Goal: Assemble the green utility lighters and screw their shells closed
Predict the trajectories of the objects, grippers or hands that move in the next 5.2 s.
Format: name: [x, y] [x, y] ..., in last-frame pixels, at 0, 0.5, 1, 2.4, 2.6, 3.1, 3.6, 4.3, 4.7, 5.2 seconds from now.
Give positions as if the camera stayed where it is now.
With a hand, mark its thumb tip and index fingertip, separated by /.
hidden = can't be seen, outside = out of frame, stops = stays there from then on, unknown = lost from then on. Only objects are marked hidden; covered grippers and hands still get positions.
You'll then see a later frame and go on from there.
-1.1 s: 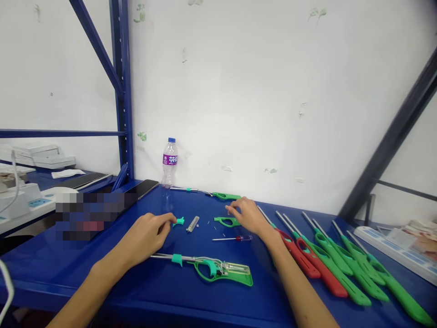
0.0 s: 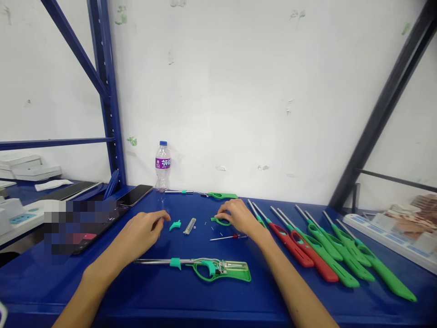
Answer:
green lighter shell half: [225, 220] [237, 222] stops
clear fuel cartridge: [190, 226] [190, 226] [192, 231] [207, 215] [204, 216] [205, 216] [208, 216] [198, 222] [195, 227] [196, 225]
left hand: [164, 217]/[170, 222] [172, 233]/[180, 225] [171, 230]/[176, 231] [195, 229]/[196, 227] [195, 223]/[195, 231] [192, 220]/[193, 225] [185, 219]/[190, 216] [188, 220]/[186, 226] [191, 221]/[189, 231] [190, 222]/[191, 229]
right hand: [215, 215]/[217, 217] [206, 217]/[202, 215] [190, 234]/[188, 233] [192, 216]/[196, 222] [191, 218]/[194, 223] [191, 217]/[192, 222] [191, 220]/[188, 220] [196, 224]/[183, 220] [192, 228]/[184, 228] [194, 225]/[185, 224]

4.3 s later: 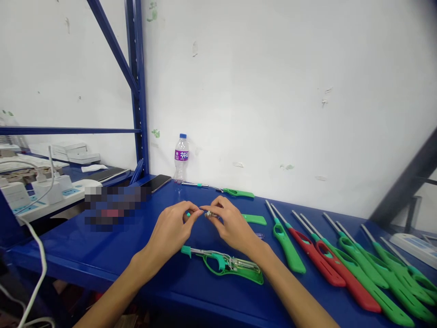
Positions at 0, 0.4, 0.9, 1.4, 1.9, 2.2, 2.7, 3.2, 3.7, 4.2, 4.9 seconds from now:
left hand: [201, 210]/[199, 217] [204, 212]/[202, 222] [203, 213]/[204, 220] [204, 212]/[203, 220] [204, 214]/[202, 222] [205, 214]/[204, 222] [204, 212]/[203, 221] [204, 212]/[202, 221] [205, 212]/[204, 222] [208, 216]/[204, 225] [208, 213]/[201, 223]
right hand: [209, 215]/[196, 210] [204, 219]/[197, 218] [207, 217]/[199, 214] [207, 217]/[199, 215] [209, 217]/[200, 217] [210, 216]/[201, 214] [210, 217]/[200, 214] [211, 217]/[202, 215] [212, 215]/[203, 213] [213, 218]/[203, 216] [206, 218]/[199, 212]

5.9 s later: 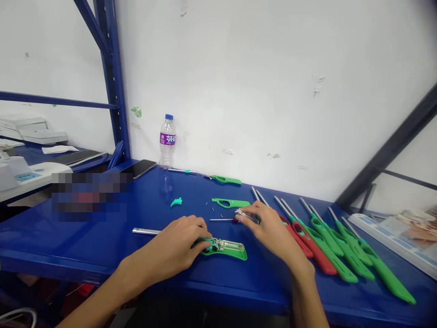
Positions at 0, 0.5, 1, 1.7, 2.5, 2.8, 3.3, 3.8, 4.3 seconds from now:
green utility lighter body with metal nozzle: [212, 245] [210, 245] [207, 245] [211, 247] [212, 244] [212, 245] [205, 244] [203, 246] [204, 248]
green lighter shell half: [231, 203] [231, 203] [231, 203] [231, 203] [232, 203] [234, 197] [223, 234] [215, 244] [216, 246]
clear fuel cartridge: [244, 214] [229, 234] hidden hidden [232, 232] stops
left hand: [210, 242]/[215, 246] [209, 248]/[215, 247] [209, 246]/[214, 248] [206, 244]/[209, 252] [206, 244]/[209, 248] [210, 246]/[211, 250] [192, 218]/[198, 213] [187, 234]/[191, 239] [187, 236]/[191, 242]
right hand: [237, 216]/[235, 214] [225, 233]/[224, 228] [214, 244]/[213, 250] [214, 244]/[212, 254] [235, 206]/[230, 201] [241, 200]/[232, 193] [246, 240]/[222, 228] [230, 250]/[213, 237] [228, 254]/[214, 238]

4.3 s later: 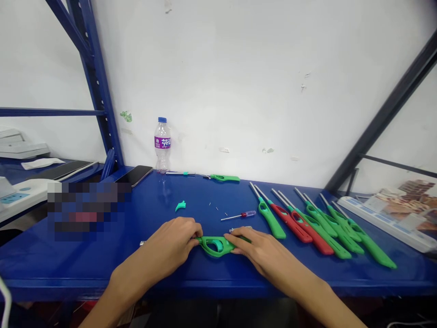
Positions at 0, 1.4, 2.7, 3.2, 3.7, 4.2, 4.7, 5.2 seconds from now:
green utility lighter body with metal nozzle: [216, 248] [221, 247] [227, 254] [235, 245] [247, 226] [259, 230] [274, 250] [275, 252]
green lighter shell half: [227, 244] [233, 246] [243, 256] [251, 244] [263, 220] [275, 223] [289, 238] [289, 238]
left hand: [197, 238]/[201, 244] [194, 234]/[203, 241] [206, 249]/[210, 259] [209, 237]/[218, 244] [220, 233]/[220, 219] [234, 231]/[223, 244] [250, 261]/[240, 285] [248, 268]/[247, 272]
right hand: [239, 250]/[223, 237] [228, 256]/[228, 247] [240, 264]/[241, 266] [240, 248]/[251, 267] [286, 201]/[272, 206] [296, 194]/[287, 213] [301, 199]/[298, 215] [295, 198]/[295, 216]

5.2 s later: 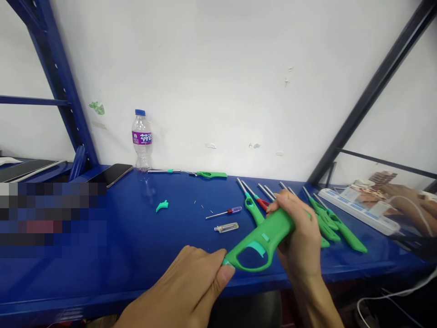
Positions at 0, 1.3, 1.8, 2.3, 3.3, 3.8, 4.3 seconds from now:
green utility lighter body with metal nozzle: [254, 251] [248, 231] [247, 236] [261, 249] [227, 266] [216, 263] [217, 275]
green lighter shell half: [268, 235] [262, 217] [256, 220] [267, 229] [241, 265] [230, 266] [233, 278]
left hand: [227, 270]/[228, 272] [234, 257]/[229, 278] [242, 275]/[236, 264] unknown
right hand: [275, 193]/[275, 210] [275, 183]/[266, 193] [273, 188]/[264, 193] [275, 191]/[265, 199] [249, 278]/[250, 264] unknown

